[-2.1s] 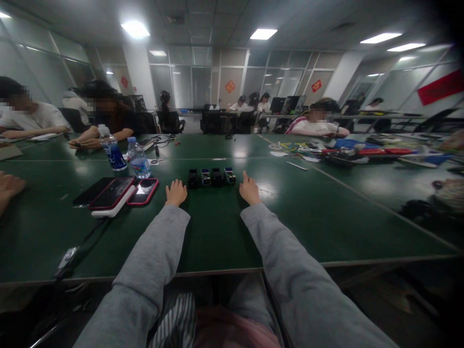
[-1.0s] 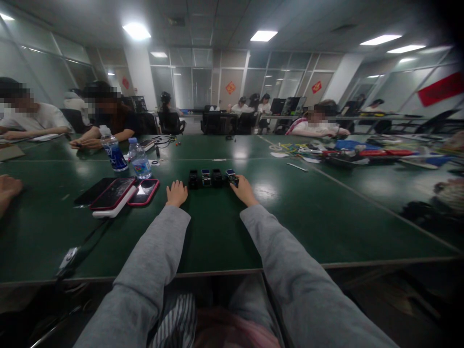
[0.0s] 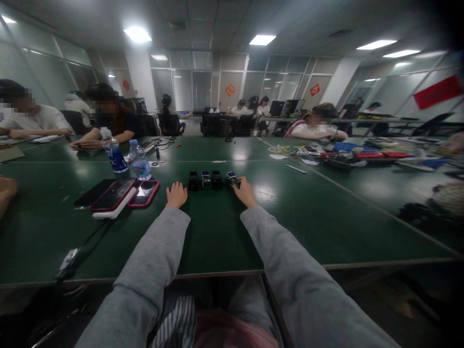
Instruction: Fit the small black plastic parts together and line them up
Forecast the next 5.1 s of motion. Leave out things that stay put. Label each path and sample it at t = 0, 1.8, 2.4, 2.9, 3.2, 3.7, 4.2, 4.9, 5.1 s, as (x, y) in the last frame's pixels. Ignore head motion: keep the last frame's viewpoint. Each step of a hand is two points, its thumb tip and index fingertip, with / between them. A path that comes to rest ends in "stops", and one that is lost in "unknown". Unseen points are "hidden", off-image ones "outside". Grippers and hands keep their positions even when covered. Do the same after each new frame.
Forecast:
circuit board module with small screen: (233, 179) (369, 231) (369, 231) (369, 231) (369, 231) (369, 231) hidden hidden hidden
black plastic shell: (217, 179) (217, 179) (219, 180) (227, 190) (298, 192) (333, 212) (367, 230) (232, 184) (228, 177)

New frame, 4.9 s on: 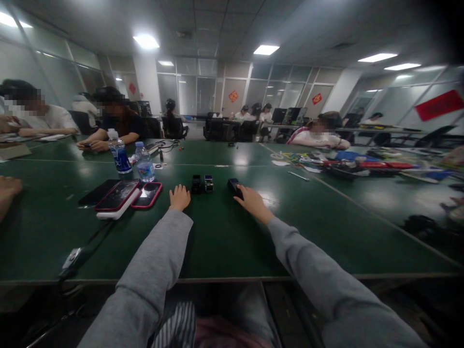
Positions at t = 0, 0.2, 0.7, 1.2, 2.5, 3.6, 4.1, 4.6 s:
circuit board module with small screen: (209, 184) (209, 184) (209, 184) (214, 185) hidden (368, 237) (369, 240) (369, 240)
left hand: (188, 192)/(186, 188) (188, 192)/(186, 187) (188, 191)/(186, 188) (188, 191)/(186, 187) (188, 192)/(186, 188) (188, 191)/(186, 186) (189, 187)/(196, 185) (188, 183)/(196, 184)
right hand: (236, 197)/(239, 187) (228, 188)/(233, 181) (214, 197)/(213, 182) (214, 196)/(214, 185) unknown

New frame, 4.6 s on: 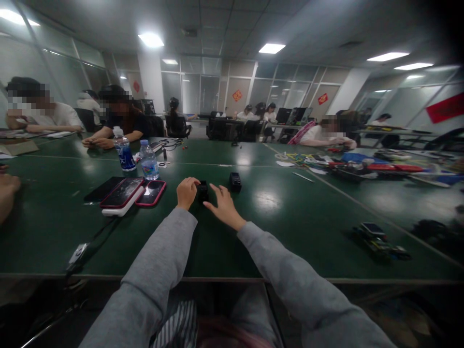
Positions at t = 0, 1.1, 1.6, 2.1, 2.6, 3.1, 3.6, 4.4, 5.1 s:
black plastic shell: (203, 189) (352, 218) (315, 218) (280, 217) (247, 216) (212, 188) (211, 185) stops
left hand: (192, 182)/(199, 183) (189, 184)/(196, 184) (190, 185)/(197, 187) (192, 186)/(198, 189) (193, 186)/(199, 189) (195, 188)/(203, 184) (213, 191)/(211, 183) stops
right hand: (205, 202)/(211, 184) (347, 226)/(353, 213) unknown

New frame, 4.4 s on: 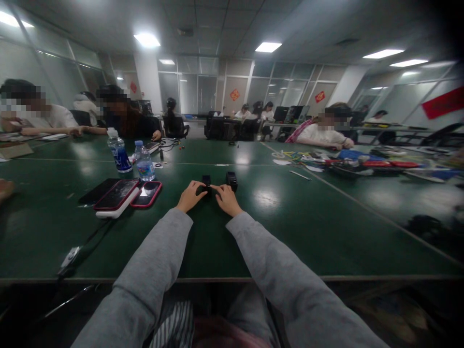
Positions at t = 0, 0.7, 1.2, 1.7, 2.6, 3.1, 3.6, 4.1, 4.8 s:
black plastic shell: (231, 180) (231, 180) (222, 182) (219, 182) (226, 182) (227, 181) (229, 181) (230, 179) (218, 181)
black plastic shell: (207, 184) (207, 184) (206, 183) (207, 183) (206, 182) (206, 182) (206, 181) (206, 177) (194, 180)
left hand: (206, 192)/(205, 186) (206, 192)/(206, 186) (203, 193)/(205, 184) (203, 193)/(206, 184) (204, 193)/(205, 184) (210, 191)/(207, 179) (214, 191)/(211, 180) (213, 186)/(209, 175) (200, 187)/(197, 177)
right hand: (218, 195)/(212, 185) (228, 192)/(229, 178) (223, 194)/(222, 182) (221, 194)/(220, 182) (228, 188)/(228, 183) (228, 189)/(231, 179) (227, 189)/(232, 179) (228, 186)/(234, 176) (216, 188)/(220, 179)

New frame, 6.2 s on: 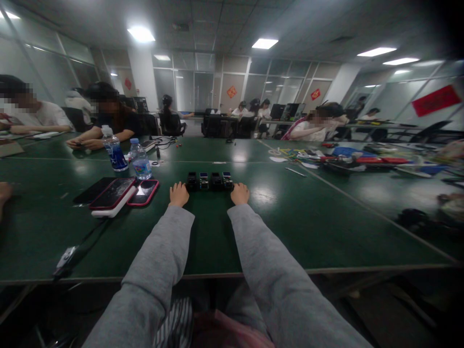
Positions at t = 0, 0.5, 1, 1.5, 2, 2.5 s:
right hand: (236, 190)/(233, 186) (236, 190)/(234, 185) (236, 189)/(233, 185) (235, 193)/(234, 191) (222, 200)/(218, 194) (220, 199)/(217, 192)

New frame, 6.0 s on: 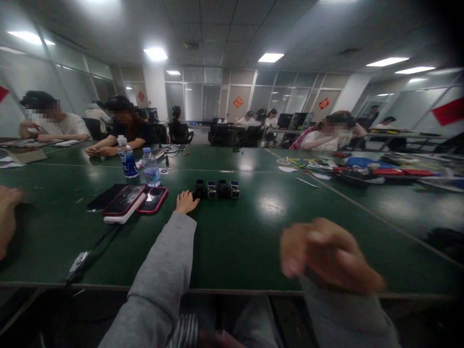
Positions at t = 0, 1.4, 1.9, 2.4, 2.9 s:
circuit board module with small screen: (235, 189) (242, 190) (340, 233) (368, 244) (407, 259)
right hand: (308, 245)/(267, 229) (243, 198)/(246, 189) (346, 245)/(348, 230) unknown

